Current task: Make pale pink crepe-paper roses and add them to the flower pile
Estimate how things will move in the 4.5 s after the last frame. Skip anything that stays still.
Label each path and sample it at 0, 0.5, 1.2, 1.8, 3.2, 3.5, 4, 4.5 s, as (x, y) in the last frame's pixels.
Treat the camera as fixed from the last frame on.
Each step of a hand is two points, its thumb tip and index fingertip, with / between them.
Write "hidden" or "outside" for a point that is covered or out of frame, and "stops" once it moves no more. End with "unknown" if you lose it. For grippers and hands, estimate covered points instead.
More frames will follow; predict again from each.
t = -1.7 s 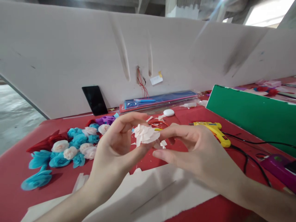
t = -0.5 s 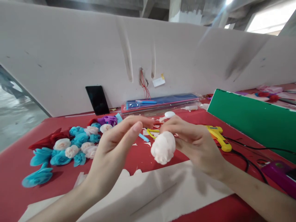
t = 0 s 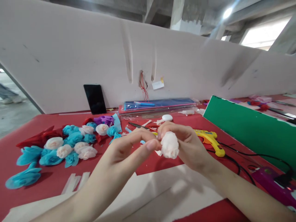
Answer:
pale pink crepe-paper rose: (169, 145) (159, 133) (152, 131) (155, 135) (150, 135) (153, 134) (162, 149) (164, 155)
left hand: (157, 139)/(159, 156) (147, 138)/(152, 136) (147, 134)/(147, 129) (153, 132)/(152, 132) (149, 137)/(154, 132) (150, 141)/(157, 127) (149, 138)/(153, 145) (149, 143)/(153, 157)
right hand: (163, 140)/(162, 142) (162, 132)/(159, 130) (165, 133)/(163, 125) (170, 132)/(166, 132) (159, 134)/(156, 142) (154, 142)/(155, 148) (164, 147)/(159, 139) (164, 151)/(159, 146)

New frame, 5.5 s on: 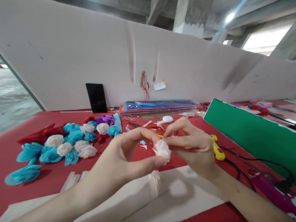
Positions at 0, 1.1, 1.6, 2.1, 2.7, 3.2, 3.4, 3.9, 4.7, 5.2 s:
pale pink crepe-paper rose: (162, 150) (160, 149) (154, 148) (149, 155) (146, 213) (158, 177) (161, 150) (159, 147) (158, 141) (147, 151)
blue crepe-paper rose: (23, 174) (23, 174) (23, 174) (11, 180) (93, 165) (129, 141) (128, 138) (137, 140) (165, 166) (145, 189)
left hand: (165, 157)/(162, 151) (164, 154)/(159, 149) (107, 153)/(97, 177) (29, 175)/(23, 173) (90, 153)/(101, 163) (103, 129)/(121, 132) (108, 138)/(115, 134) (118, 150)/(118, 147) (136, 178)/(133, 182) (143, 188)/(142, 192)
right hand: (165, 144)/(158, 144) (164, 142)/(155, 151) (155, 148)/(148, 151) (146, 160)/(141, 153) (144, 220)/(133, 210) (154, 193)/(145, 188) (163, 162)/(161, 166) (163, 149)/(159, 162) (160, 145)/(166, 161) (147, 153)/(147, 167)

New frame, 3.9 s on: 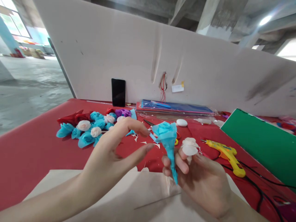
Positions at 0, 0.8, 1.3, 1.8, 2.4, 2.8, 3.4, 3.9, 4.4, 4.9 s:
pale pink crepe-paper rose: (190, 147) (182, 142) (169, 150) (169, 148) (174, 138) (173, 140) (186, 129) (186, 149) (184, 172) (188, 168)
blue crepe-paper rose: (166, 136) (188, 168) (167, 185) (173, 182) (54, 160) (70, 147) stops
pale pink crepe-paper petal: (169, 181) (169, 181) (169, 181) (169, 181) (169, 181) (169, 181) (169, 181) (168, 177) (167, 165) (172, 162)
left hand: (146, 143)/(149, 140) (161, 172)/(160, 175) (164, 183)/(165, 187) (166, 178)/(172, 189) (62, 153)/(71, 154) (64, 141)/(71, 150) unknown
right hand: (194, 150)/(189, 162) (185, 146)/(188, 163) (171, 151)/(167, 165) (170, 146)/(169, 158) (178, 139)/(178, 147) (174, 143)/(176, 150) (186, 132)/(188, 140) (186, 150)/(186, 161) (183, 175)/(178, 180) (187, 169)/(182, 174)

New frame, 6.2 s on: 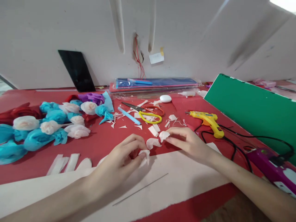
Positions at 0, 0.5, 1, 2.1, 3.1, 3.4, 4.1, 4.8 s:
pale pink crepe-paper rose: (164, 136) (161, 138) (158, 142) (166, 165) (166, 156) (168, 157) (170, 156) (167, 166)
pale pink crepe-paper petal: (153, 143) (154, 145) (153, 150) (148, 154) stops
pale pink crepe-paper petal: (145, 155) (144, 154) (142, 150) (141, 144) (152, 165) (152, 170) (151, 180) (151, 181)
left hand: (145, 150)/(147, 158) (144, 149)/(145, 158) (142, 144)/(141, 153) (137, 143)/(141, 149) (143, 160)/(148, 169) (144, 161)/(151, 169) (143, 178)/(147, 179) (149, 174)/(149, 179)
right hand: (165, 139)/(163, 144) (162, 140)/(160, 147) (161, 143)/(161, 150) (168, 163)/(159, 159) (167, 165)/(159, 168) (171, 165)/(154, 164) (174, 163)/(159, 169) (174, 171)/(162, 175)

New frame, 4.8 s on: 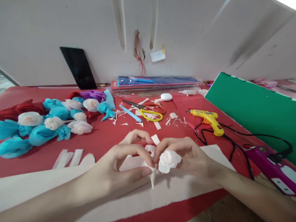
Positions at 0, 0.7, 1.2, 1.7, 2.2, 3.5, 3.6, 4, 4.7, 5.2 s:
pale pink crepe-paper rose: (168, 160) (166, 154) (166, 151) (165, 152) (164, 146) (168, 168) (166, 170) (165, 161) (164, 145) (158, 140)
pale pink crepe-paper petal: (153, 175) (151, 171) (152, 168) (152, 172) (150, 161) (145, 149) (146, 150) (149, 152) (149, 141) (140, 121)
left hand: (151, 168)/(150, 173) (144, 165)/(145, 172) (148, 167)/(146, 172) (148, 176)/(148, 173) (145, 164)/(141, 172) (155, 156)/(156, 177) (155, 156)/(156, 179) (152, 157)/(155, 175) (143, 141)/(151, 142) (138, 113)/(137, 122)
right hand: (175, 164)/(164, 168) (172, 158)/(162, 165) (172, 154)/(159, 161) (168, 155)/(159, 162) (165, 149)/(158, 155) (171, 172)/(159, 166) (171, 175)/(160, 166) (165, 170)/(156, 163) (163, 148)/(157, 143) (155, 137)/(153, 135)

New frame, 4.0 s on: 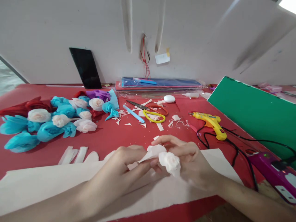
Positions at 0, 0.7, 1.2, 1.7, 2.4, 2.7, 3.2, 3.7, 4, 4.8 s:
pale pink crepe-paper rose: (170, 162) (171, 146) (167, 141) (162, 130) (161, 132) (156, 132) (152, 126) (154, 128) (152, 129) (150, 130)
pale pink crepe-paper petal: (153, 152) (156, 142) (147, 122) (150, 117) (154, 121) (150, 120) (144, 113) (143, 114) (139, 117) (137, 119)
left hand: (156, 158)/(158, 176) (149, 142)/(156, 143) (146, 115)/(144, 122) (153, 122)/(151, 127) (162, 137)/(150, 126) (163, 137)/(149, 128) (152, 125)/(148, 118) (156, 123)/(151, 118) (151, 123)/(145, 123) (146, 124)/(142, 124)
right hand: (169, 171)/(161, 163) (169, 149)/(164, 144) (164, 138)/(163, 136) (156, 132)/(153, 128) (159, 130)/(167, 139) (157, 131)/(160, 135) (152, 134)/(155, 113) (161, 128)/(159, 124) (174, 129)/(159, 128) (165, 141)/(156, 128)

